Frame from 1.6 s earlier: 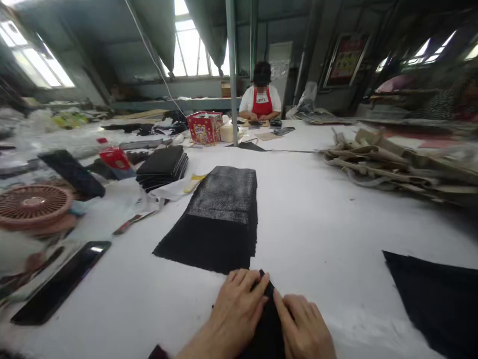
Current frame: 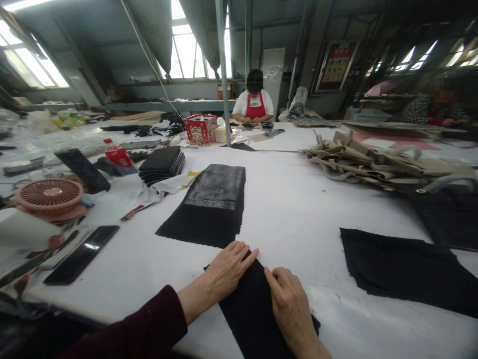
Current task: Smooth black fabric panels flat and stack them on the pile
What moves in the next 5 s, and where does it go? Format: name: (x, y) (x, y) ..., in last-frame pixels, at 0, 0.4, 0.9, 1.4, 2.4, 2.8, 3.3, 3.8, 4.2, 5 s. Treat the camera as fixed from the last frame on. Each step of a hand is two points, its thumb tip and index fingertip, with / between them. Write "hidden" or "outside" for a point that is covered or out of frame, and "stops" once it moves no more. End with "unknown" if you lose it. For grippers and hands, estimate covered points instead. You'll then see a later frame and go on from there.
black fabric panel: (255, 309) (256, 314) (257, 314) (260, 318) (258, 324) (257, 326) (258, 327) (257, 327) (257, 325) (258, 307)
left hand: (242, 267)/(258, 252) (246, 272)/(260, 257) (252, 278)/(267, 266) (256, 283)/(275, 275) (265, 301)/(294, 298) (268, 306)/(306, 308) (264, 306)/(306, 311) (263, 305)/(307, 316) (264, 308)/(307, 314) (253, 287)/(277, 287)
right hand: (275, 281)/(264, 270) (285, 294)/(273, 280) (297, 309)/(282, 293) (311, 324)/(293, 305) (325, 338)/(309, 321) (330, 349)/(316, 328) outside/(320, 324) outside/(319, 334) outside/(315, 317) (301, 329)/(303, 310)

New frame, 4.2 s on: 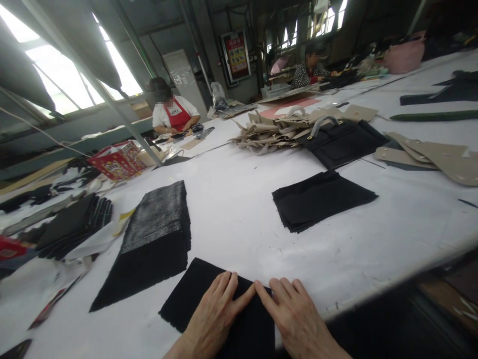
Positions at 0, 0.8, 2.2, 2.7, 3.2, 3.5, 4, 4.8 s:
black fabric panel: (233, 319) (233, 301) (314, 212) (325, 199) stops
black fabric panel: (143, 266) (143, 266) (143, 266) (143, 266) (149, 267) (147, 269) (166, 275) (207, 290)
left hand: (224, 304)/(257, 283) (208, 293)/(231, 277) (288, 190)/(288, 186) (199, 228)/(198, 224) (161, 245)/(168, 243) (158, 245)/(160, 244) unknown
right hand: (279, 307)/(257, 282) (252, 299)/(248, 283) (325, 178)/(314, 176) unknown

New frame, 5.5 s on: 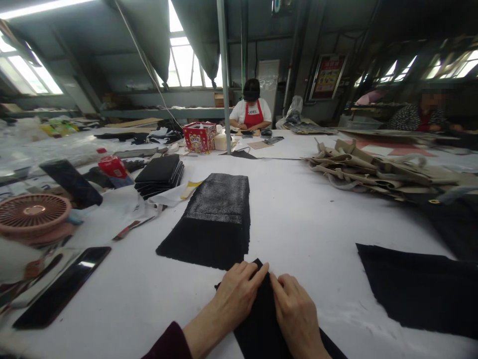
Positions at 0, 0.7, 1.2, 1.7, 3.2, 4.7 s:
black fabric panel: (261, 321) (262, 318) (263, 317) (261, 316) (268, 345) outside
left hand: (254, 282)/(269, 266) (253, 280)/(266, 265) (255, 279)/(265, 264) (255, 278)/(261, 259) (261, 297)/(279, 280) (280, 324)/(313, 320)
right hand: (279, 287)/(269, 276) (277, 290)/(266, 274) (278, 289)/(268, 274) (277, 288)/(267, 274) (310, 330)/(293, 309) outside/(333, 352)

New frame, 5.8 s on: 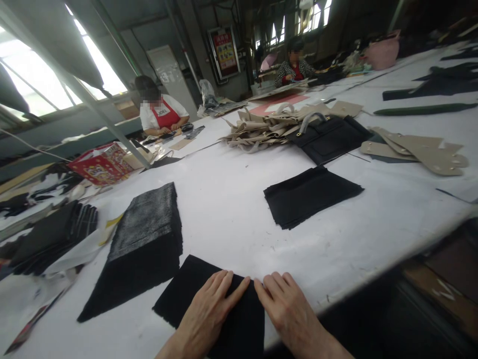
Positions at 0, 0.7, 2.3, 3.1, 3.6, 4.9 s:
black fabric panel: (228, 314) (229, 315) (309, 242) (303, 198) stops
left hand: (219, 300)/(249, 279) (222, 299)/(252, 281) (271, 222)/(273, 223) (261, 199)/(258, 190) (156, 247)/(161, 248) unknown
right hand: (268, 293)/(255, 281) (280, 298)/(265, 291) (325, 213)/(309, 214) unknown

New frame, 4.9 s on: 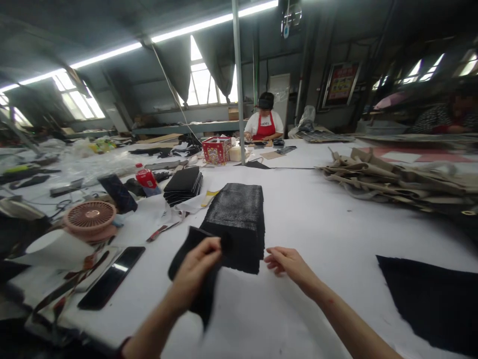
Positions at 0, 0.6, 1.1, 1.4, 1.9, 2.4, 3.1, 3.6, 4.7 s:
black fabric panel: hidden (308, 336) (299, 295) (298, 285) (296, 278) (295, 278) (307, 302) (327, 340) outside
right hand: (272, 249)/(265, 256) (302, 292)/(295, 290) (303, 298)/(290, 285) (302, 300)/(288, 283) (301, 299)/(287, 282) (300, 297)/(289, 283) (304, 301)/(293, 286) (320, 323)/(304, 302) outside/(337, 345)

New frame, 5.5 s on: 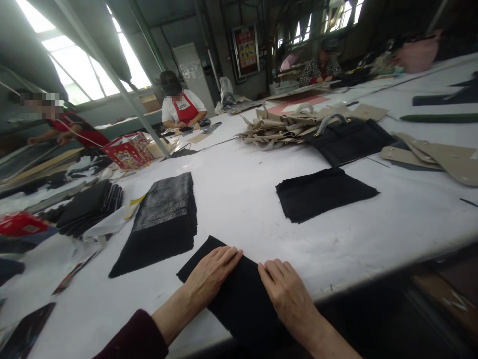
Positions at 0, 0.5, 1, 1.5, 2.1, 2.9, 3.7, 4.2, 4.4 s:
black fabric panel: (239, 296) (243, 296) (243, 291) (242, 290) (241, 289) (248, 265) (319, 194) (310, 192) (298, 193)
left hand: (223, 267)/(247, 253) (228, 272)/(254, 260) (230, 276)/(261, 265) (231, 276)/(263, 266) (224, 274)/(253, 261) (233, 261)/(234, 261) (297, 178)/(300, 175) (284, 184)/(279, 175) (225, 201)/(223, 198)
right hand: (272, 278)/(259, 267) (278, 280)/(266, 270) (281, 282)/(270, 270) (294, 287)/(278, 274) (270, 286)/(265, 266) (269, 275)/(260, 252) (329, 169)/(320, 171) unknown

